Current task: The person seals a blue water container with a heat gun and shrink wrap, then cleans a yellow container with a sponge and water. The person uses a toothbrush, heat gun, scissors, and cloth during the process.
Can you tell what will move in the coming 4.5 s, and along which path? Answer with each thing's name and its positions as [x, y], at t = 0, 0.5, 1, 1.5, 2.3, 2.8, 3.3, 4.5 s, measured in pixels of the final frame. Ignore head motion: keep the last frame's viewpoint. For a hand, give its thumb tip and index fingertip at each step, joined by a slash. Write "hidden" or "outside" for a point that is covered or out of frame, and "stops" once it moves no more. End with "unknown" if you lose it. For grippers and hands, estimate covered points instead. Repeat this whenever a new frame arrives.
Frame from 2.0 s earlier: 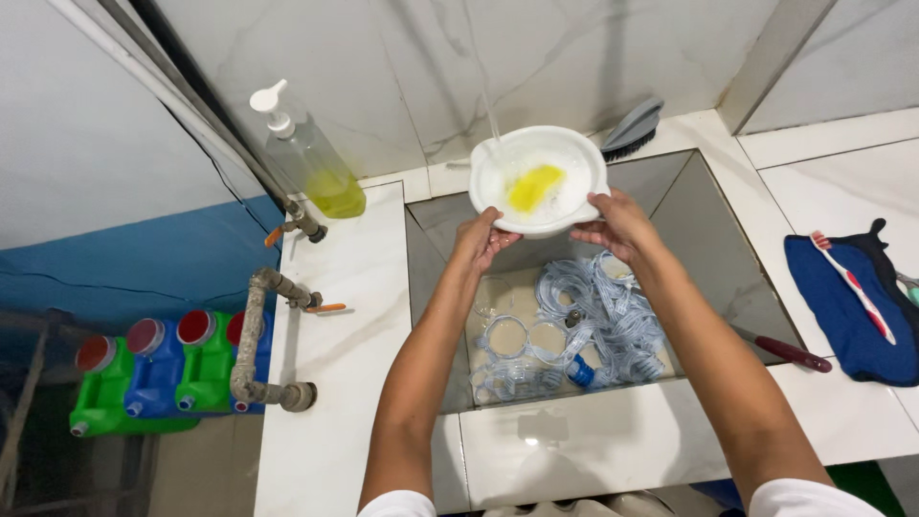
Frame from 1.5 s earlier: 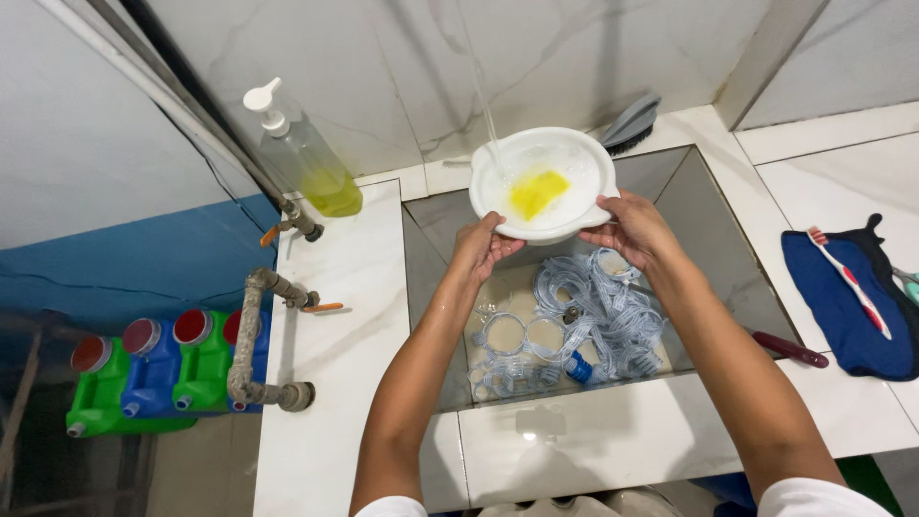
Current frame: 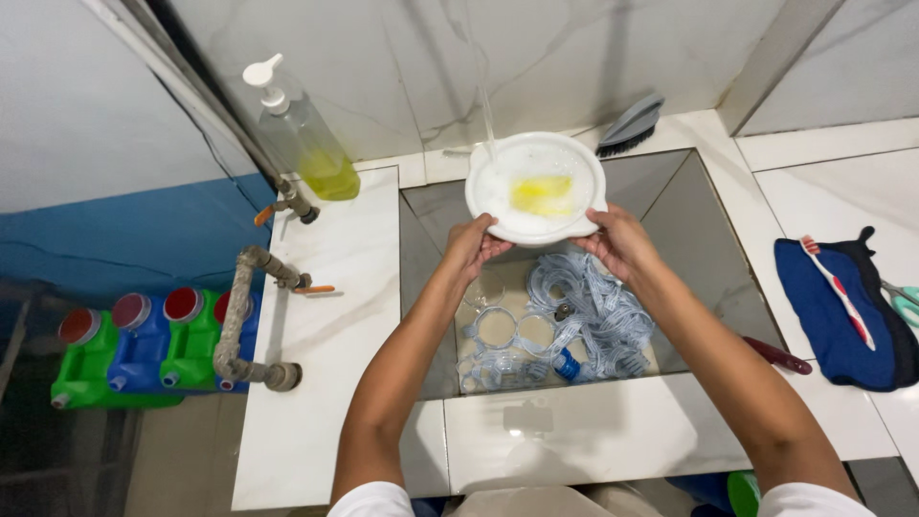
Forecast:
white plastic basin: [536, 188] [471, 174] [522, 142] [532, 195] [480, 188] [514, 196] [701, 177] [773, 180]
left hand: [493, 216]/[502, 222] [429, 213]/[439, 219] [481, 177]/[489, 186] [490, 224]/[499, 233] [447, 223]/[456, 228] [469, 229]/[475, 237] [595, 219]/[599, 220] [485, 159]/[487, 161]
right hand: [591, 209]/[578, 203] [522, 192]/[510, 185] [568, 167]/[557, 159] [587, 224]/[573, 217] [537, 209]/[527, 202] [564, 217]/[552, 210] [705, 195]/[692, 184] [479, 168]/[476, 173]

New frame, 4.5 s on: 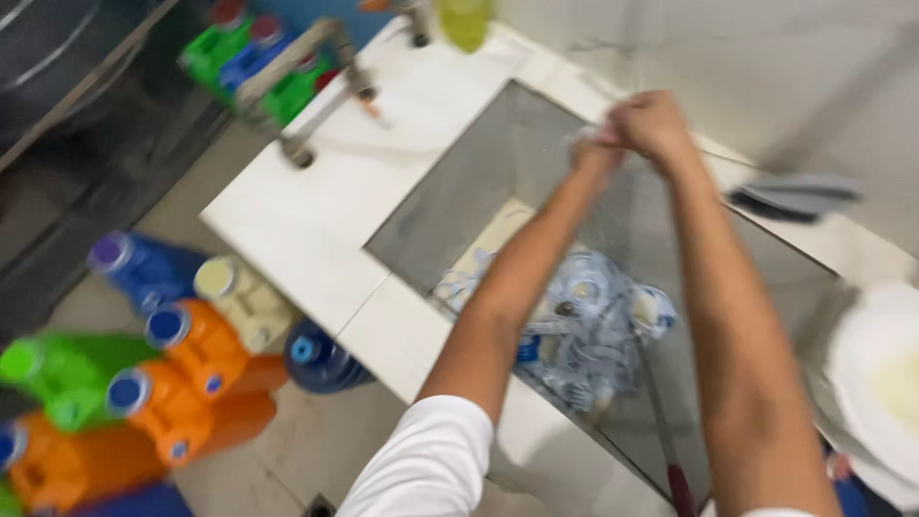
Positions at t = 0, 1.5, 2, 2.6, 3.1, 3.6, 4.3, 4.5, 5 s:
pale yellow water container: [247, 302] [239, 306] [183, 293] outside [390, 199] [569, 249] [610, 262] [615, 278] [636, 364]
large white-blue plastic cap seal: hidden [241, 301] [191, 267] outside [543, 74] [585, 173] [667, 246] [660, 293] [650, 413]
left hand: [631, 114]/[631, 118] [278, 301]/[247, 311] [219, 299]/[219, 289] outside [374, 161]/[379, 122] [548, 207]/[543, 211] [632, 243]/[622, 217] [619, 272]/[624, 249] [616, 373]/[631, 351]
right hand: [615, 117]/[608, 120] [308, 209]/[315, 186] [306, 207]/[309, 191] [343, 194]/[343, 183] [813, 80]/[794, 57] [636, 121]/[629, 126] [702, 183]/[707, 168] [857, 476]/[850, 479] outside

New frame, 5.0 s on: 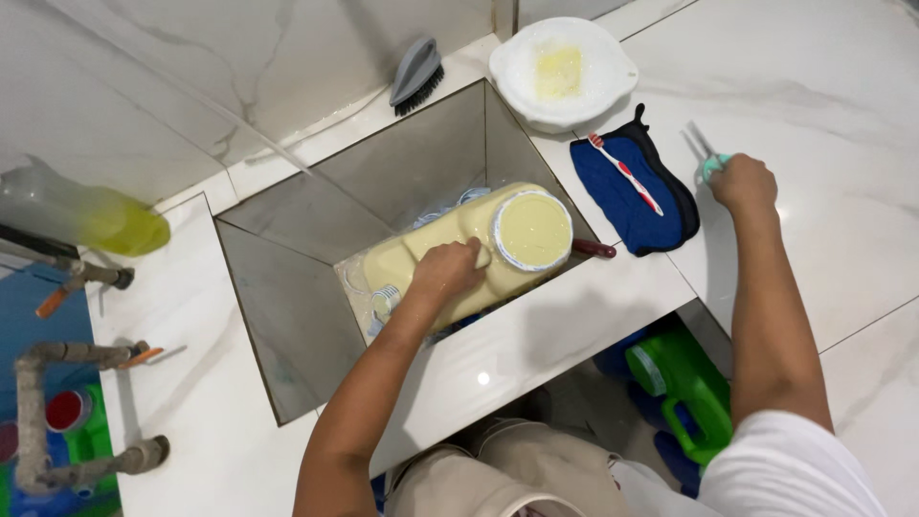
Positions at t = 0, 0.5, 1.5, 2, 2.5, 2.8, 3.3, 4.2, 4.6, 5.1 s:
pale yellow water container: [467, 256] [468, 257] [471, 253] [413, 259] [373, 269] [367, 262] [363, 253] [373, 250] [400, 225] [436, 202]
teal-handled scissors: [711, 158] [563, 233] [525, 180] [464, 162] [355, 109] [281, 153] [426, 242] [426, 255] [464, 270] [493, 263]
large white-blue plastic cap seal: [517, 263] [511, 246] [512, 251] [483, 223] [449, 144] hidden hidden hidden hidden hidden
left hand: [480, 272]/[470, 253] [488, 269]/[476, 258] [488, 264]/[476, 255] [411, 269]/[391, 262] [328, 274]/[334, 276] [319, 222]/[327, 221] [334, 214]/[334, 216] [371, 217]/[368, 218] [421, 199]/[424, 203] [476, 162]/[478, 175]
right hand: [700, 172]/[716, 176] [569, 214]/[560, 256] [532, 188]/[539, 167] [488, 164]/[486, 147] [361, 115]/[370, 111] [272, 164]/[293, 175] [443, 223]/[465, 261] [456, 246]/[445, 232] [496, 255]/[490, 243] [523, 254]/[513, 243]

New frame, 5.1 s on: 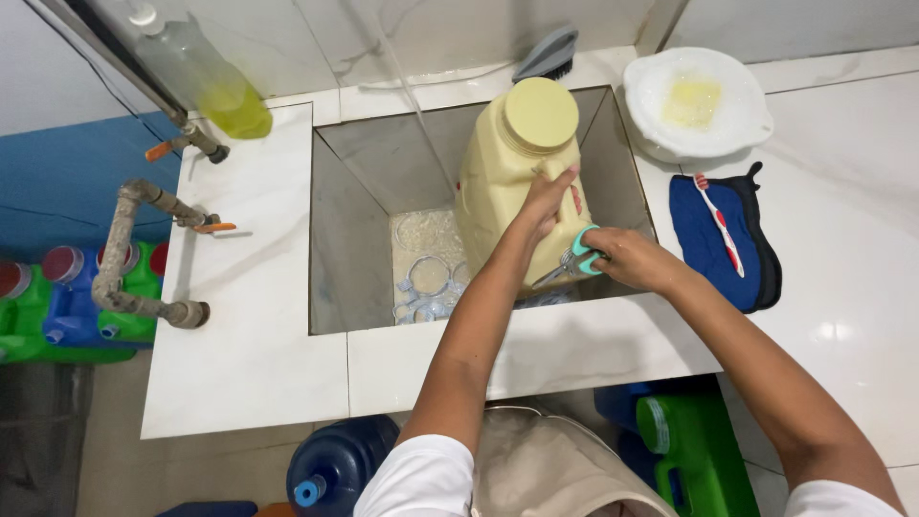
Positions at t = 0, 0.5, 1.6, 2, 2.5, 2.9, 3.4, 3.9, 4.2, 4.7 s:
yellow sponge: [692, 102] [692, 102] [692, 102] [692, 102] [692, 102] [692, 102] [635, 68] [510, 163] hidden hidden
pale yellow water container: [524, 187] [537, 183] [546, 183] [548, 186] [528, 196] [514, 213] [512, 202] [512, 216] [506, 217] [449, 229]
teal-handled scissors: [573, 258] [582, 254] [590, 233] [588, 259] [624, 218] [706, 244] stops
left hand: [579, 162]/[574, 175] [592, 168]/[586, 174] [613, 158]/[610, 167] [605, 152]/[603, 163] [553, 178]/[553, 186] [518, 208]/[503, 188] [522, 199]/[498, 191] [527, 214]/[505, 209] [517, 217]/[486, 206] [401, 227]/[385, 243]
right hand: [594, 264]/[589, 250] [599, 264]/[597, 251] [597, 256]/[608, 244] [586, 276]/[598, 268] [624, 237]/[624, 240] [724, 219]/[726, 222] [616, 101]/[640, 66] [536, 133]/[543, 124] [499, 168]/[503, 163] [417, 268]/[406, 253]

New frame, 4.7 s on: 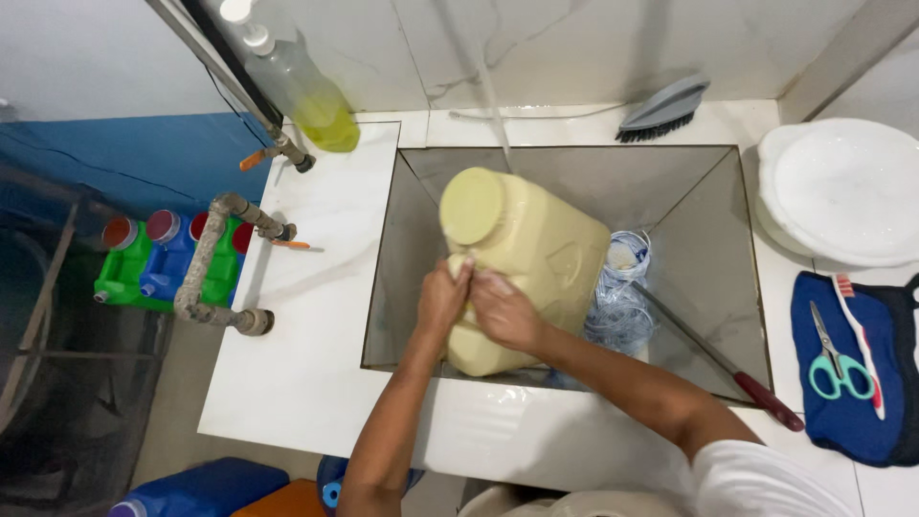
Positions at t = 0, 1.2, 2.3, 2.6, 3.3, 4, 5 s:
yellow sponge: hidden [546, 285] [666, 191] [636, 178] [511, 234] [567, 247] hidden
pale yellow water container: [520, 269] [494, 280] [572, 252] [547, 265] [516, 296] [483, 305] [509, 288]
left hand: [471, 259]/[451, 269] [426, 264]/[419, 276] [580, 237]/[562, 194] [546, 249]/[535, 210] [508, 299]/[496, 275] [412, 257]/[413, 275] [458, 239]/[435, 225]
right hand: [480, 303]/[471, 286] [525, 300]/[542, 273] [655, 189]/[655, 187] [620, 167]/[616, 176] [521, 215]/[516, 222] [549, 249]/[564, 227] [472, 277]/[472, 274]

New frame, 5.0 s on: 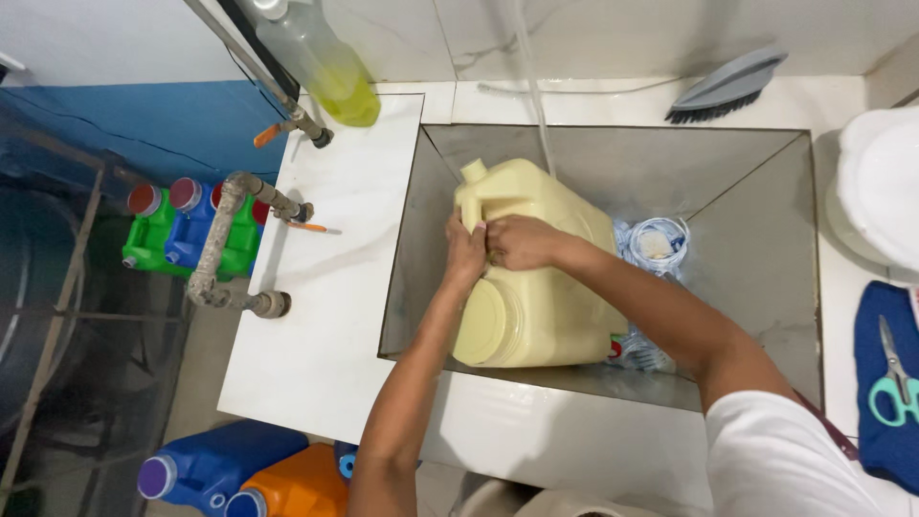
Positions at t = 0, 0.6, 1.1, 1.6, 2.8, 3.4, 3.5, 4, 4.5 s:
yellow sponge: hidden [702, 195] [796, 192] [916, 188] stops
pale yellow water container: [534, 270] [596, 257] [625, 257] [577, 260] [566, 221] [574, 220] [569, 225] [534, 248] [601, 241]
left hand: [482, 217]/[459, 201] [611, 233]/[589, 210] [637, 246]/[622, 227] [563, 255]/[544, 235] [560, 179]/[544, 155] [561, 175]/[559, 150] [550, 189]/[540, 171] [493, 231]/[477, 224] [625, 223]/[615, 205]
right hand: [496, 258]/[495, 254] [693, 204]/[693, 179] [702, 197]/[694, 187] [787, 112]/[800, 73] [542, 90]/[535, 104] [546, 96]/[541, 108] [545, 100]/[542, 116] [529, 103]/[526, 116] [608, 158]/[655, 100]

